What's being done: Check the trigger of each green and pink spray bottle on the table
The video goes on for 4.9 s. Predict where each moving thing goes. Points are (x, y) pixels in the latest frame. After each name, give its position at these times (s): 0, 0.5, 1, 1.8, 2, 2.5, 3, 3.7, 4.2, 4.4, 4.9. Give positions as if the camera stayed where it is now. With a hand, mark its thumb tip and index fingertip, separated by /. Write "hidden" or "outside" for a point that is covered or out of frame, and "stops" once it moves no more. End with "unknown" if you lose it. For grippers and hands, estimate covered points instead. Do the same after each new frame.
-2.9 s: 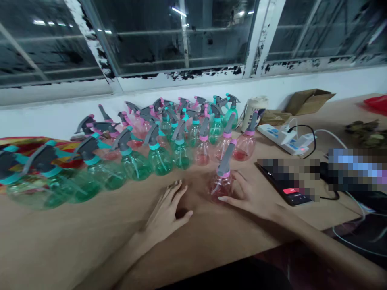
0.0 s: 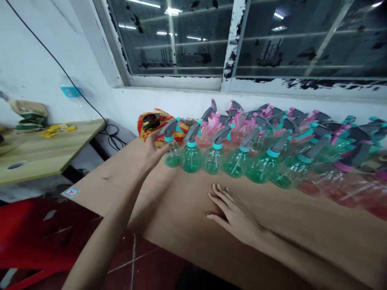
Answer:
green spray bottle: (171, 149) (163, 151) (176, 178) (317, 207) (323, 207) (326, 205) (323, 199) (311, 199) stops
left hand: (172, 143)/(161, 134) (166, 142)/(162, 141) (175, 168)/(169, 167) (326, 208)/(299, 193) (330, 210)/(315, 177) (324, 193)/(333, 185) (316, 189)/(329, 187) (316, 189)/(328, 186) (315, 188)/(320, 186) (315, 189)/(318, 186) (321, 189)/(326, 180)
right hand: (210, 216)/(209, 195) (207, 216)/(205, 196) (227, 222)/(220, 202) (307, 230)/(296, 206) (316, 231)/(303, 207) (307, 221)/(295, 201) (303, 216)/(291, 198) stops

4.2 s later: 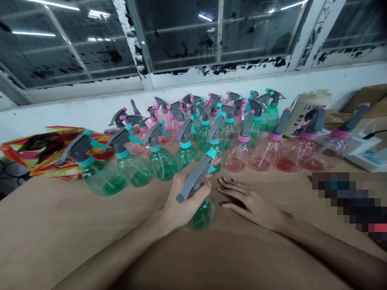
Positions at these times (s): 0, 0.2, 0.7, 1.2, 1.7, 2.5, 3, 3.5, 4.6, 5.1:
left hand: (207, 182)/(213, 178) (209, 182)/(212, 177) (211, 182)/(216, 170) (213, 177)/(211, 178) (208, 181)/(214, 169) (209, 180)/(214, 175) (208, 180)/(213, 171) (207, 181)/(212, 176) (211, 178)/(213, 164) (214, 178)/(212, 178)

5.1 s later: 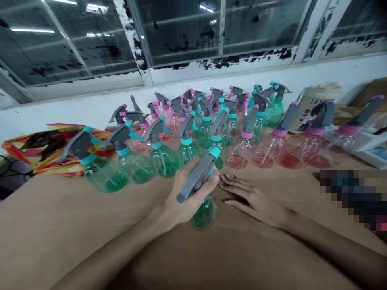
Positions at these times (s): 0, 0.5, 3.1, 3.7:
green spray bottle: (201, 197) (201, 198) (44, 182) (44, 182)
green spray bottle: (98, 165) (98, 165) (88, 177) (74, 205)
left hand: (216, 175)/(215, 175) (219, 186)/(211, 161) (100, 175)/(91, 166) (94, 199)/(82, 193)

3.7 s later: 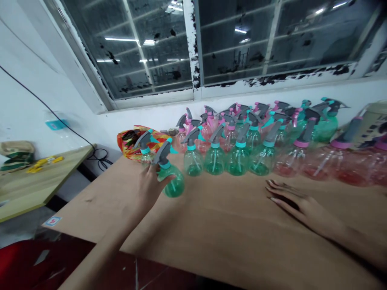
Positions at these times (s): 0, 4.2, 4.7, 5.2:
green spray bottle: (170, 173) (263, 176) stops
left hand: (173, 174)/(166, 169) (262, 172)/(267, 161) (260, 172)/(262, 167) (258, 172)/(264, 158)

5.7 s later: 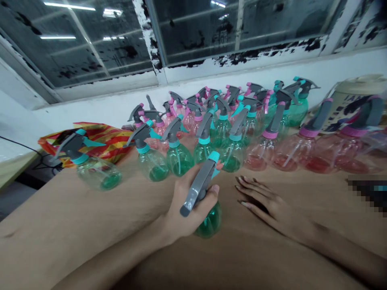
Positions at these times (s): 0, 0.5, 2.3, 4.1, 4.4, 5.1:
green spray bottle: (205, 205) (205, 206) hidden (124, 165) (122, 162) (122, 162)
green spray bottle: (149, 156) (149, 156) (149, 156) (149, 156) (149, 161) (148, 170)
left hand: (217, 186)/(222, 168) (218, 183)/(219, 180) unknown
right hand: (247, 206)/(237, 187) (247, 207)/(237, 187) (247, 206)/(236, 186) (153, 178)/(159, 158) (141, 171)/(153, 148) (134, 183)/(151, 158)

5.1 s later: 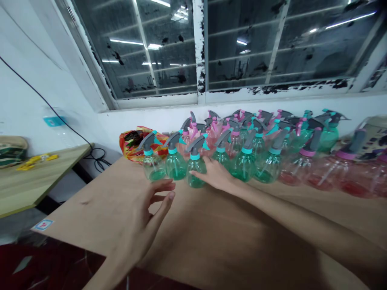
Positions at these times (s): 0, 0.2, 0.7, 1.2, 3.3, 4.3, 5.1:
green spray bottle: (196, 166) (194, 176) (221, 219) (268, 207) (265, 191) stops
left hand: (172, 194)/(170, 184) (184, 193)/(177, 178) (242, 205)/(239, 183) (282, 191)/(294, 171) (277, 178)/(282, 171) (278, 179)/(289, 174) (276, 180)/(281, 173)
right hand: (192, 172)/(200, 156) (193, 185)/(198, 167) (225, 246)/(215, 208) (285, 232)/(265, 197) (284, 209)/(273, 191) stops

